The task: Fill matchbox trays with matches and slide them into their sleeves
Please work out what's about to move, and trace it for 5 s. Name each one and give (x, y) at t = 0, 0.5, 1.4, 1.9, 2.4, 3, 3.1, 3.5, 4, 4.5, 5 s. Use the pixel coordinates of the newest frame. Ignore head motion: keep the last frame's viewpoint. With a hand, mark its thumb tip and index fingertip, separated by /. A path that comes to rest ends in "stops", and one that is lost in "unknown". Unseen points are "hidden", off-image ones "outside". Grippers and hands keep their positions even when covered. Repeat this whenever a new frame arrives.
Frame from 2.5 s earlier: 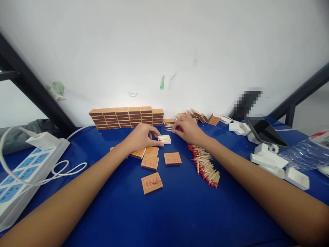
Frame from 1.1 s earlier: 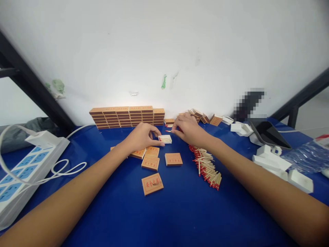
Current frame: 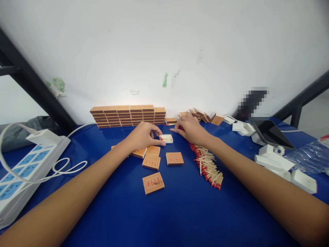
right hand: (175, 129)/(176, 131) (172, 130)/(173, 131) (176, 128)/(175, 126) (175, 128)/(175, 128) (173, 129)/(175, 130) (173, 129)/(173, 129) (173, 129)/(172, 129) (169, 131)/(170, 133) (175, 127)/(173, 126) (174, 128)/(171, 126) (173, 128)/(172, 128)

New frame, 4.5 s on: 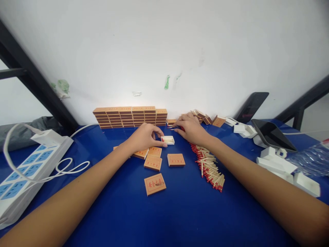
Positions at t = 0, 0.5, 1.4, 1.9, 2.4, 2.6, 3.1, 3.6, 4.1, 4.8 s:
red-tipped match: (173, 128) (172, 129) (167, 132) hidden hidden hidden hidden hidden hidden hidden
red-tipped match: hidden hidden hidden hidden (173, 129) (173, 130) (166, 136) hidden hidden hidden
right hand: (175, 129)/(173, 127) (175, 129)/(173, 129) (169, 131)/(171, 133) (175, 127)/(172, 126) (176, 129)/(175, 129) (175, 129)/(177, 130) (168, 133)/(169, 135) (176, 128)/(173, 128) (174, 128)/(172, 126) (174, 130)/(175, 132)

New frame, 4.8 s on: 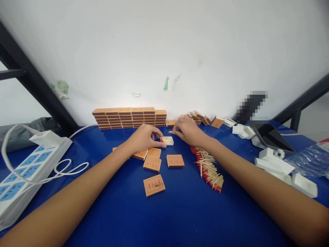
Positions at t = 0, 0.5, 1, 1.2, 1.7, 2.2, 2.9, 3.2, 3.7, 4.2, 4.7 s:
red-tipped match: (171, 132) (169, 132) (165, 137) hidden hidden hidden hidden hidden hidden hidden hidden
left hand: (168, 147)/(163, 140) (167, 147)/(163, 141) (167, 147)/(164, 141) (167, 147)/(165, 136) (166, 146)/(166, 128) (166, 146)/(167, 129) (167, 146)/(166, 128) (167, 146)/(166, 128) (166, 146)/(166, 129) (166, 146)/(164, 135) (165, 146)/(164, 136)
right hand: (173, 131)/(174, 133) (172, 131)/(174, 133) (167, 135)/(166, 138) (167, 135)/(160, 137) (169, 136)/(162, 140) (168, 136)/(162, 142) (168, 139)/(171, 140) (167, 137)/(171, 141) (171, 135)/(169, 138) (188, 127)/(190, 129) (189, 130)/(191, 132)

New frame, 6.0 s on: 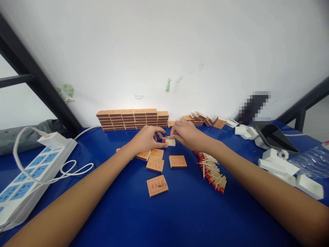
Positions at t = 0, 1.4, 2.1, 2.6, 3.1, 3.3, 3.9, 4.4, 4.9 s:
white matchbox tray: (169, 141) (168, 142) (164, 133) (162, 131) (162, 131) stops
left hand: (169, 148)/(167, 136) (168, 147)/(166, 141) (164, 138)/(161, 134) (162, 137)/(159, 132) (162, 135)/(159, 131) (162, 133)/(159, 129) (161, 125)/(160, 129) (164, 129)/(161, 128) (163, 128)/(161, 128)
right hand: (171, 135)/(173, 137) (175, 129)/(173, 125) (175, 129)/(175, 126) (175, 133)/(171, 127) (174, 134)/(170, 126) (172, 134)/(169, 126) (169, 132)/(166, 126) stops

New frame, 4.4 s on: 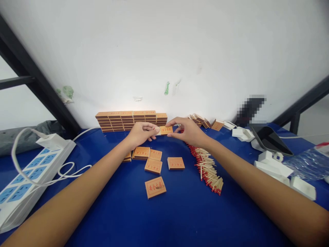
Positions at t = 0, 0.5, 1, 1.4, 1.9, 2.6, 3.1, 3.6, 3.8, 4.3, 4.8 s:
orange matchbox sleeve: (166, 130) (166, 131) (165, 130) (165, 130) (165, 130) (164, 135) (172, 128) (169, 125) (169, 125) (167, 125) hidden
orange matchbox: (142, 152) (142, 152) (142, 152) (142, 152) (142, 152) (142, 152) (142, 152) (142, 152) (142, 152) (138, 150) (174, 122)
orange matchbox: (140, 158) (140, 158) (140, 158) (140, 158) (140, 158) (140, 158) (140, 158) (140, 158) (140, 158) (137, 156) (173, 126)
left hand: (163, 131)/(159, 130) (162, 130)/(159, 130) (159, 127)/(158, 133) (159, 127)/(157, 133) (159, 125)/(159, 132) (165, 130)/(166, 137) (156, 123)/(159, 124) (154, 119)/(157, 121) (154, 112)/(156, 114) (141, 97)/(143, 100) (134, 102)/(136, 102)
right hand: (167, 135)/(165, 128) (167, 135)/(165, 129) (166, 135)/(164, 129) (166, 134)/(165, 128) (166, 134)/(164, 128) (160, 141)/(162, 132) (173, 132)/(172, 125) (171, 128)/(170, 125) (165, 130)/(167, 130) (137, 159)/(141, 150) (176, 127)/(175, 119)

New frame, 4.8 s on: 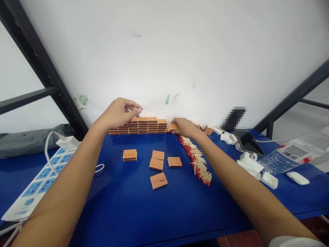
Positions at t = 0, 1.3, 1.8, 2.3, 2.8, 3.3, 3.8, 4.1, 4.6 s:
orange matchbox: (156, 164) (156, 164) (161, 148) (166, 141) (167, 144) (168, 140) (177, 123) (173, 122) (172, 121)
orange matchbox: (158, 155) (158, 155) (161, 155) (166, 146) (164, 152) (166, 146) (176, 127) (173, 125) (172, 125)
left hand: (144, 111)/(144, 111) (142, 113)/(142, 111) (141, 113)/(141, 112) (140, 113)/(140, 112) (139, 113)/(140, 112) (140, 113)/(140, 112) (139, 114)/(140, 113) (139, 113)/(138, 112) (136, 112)/(136, 111)
right hand: (175, 131)/(174, 124) (164, 137)/(167, 134) (164, 159)/(161, 146) (170, 148)/(165, 140) (167, 156)/(164, 142) (168, 146)/(168, 140) (176, 129)/(175, 124) (175, 126)/(173, 119) (175, 123)/(175, 119)

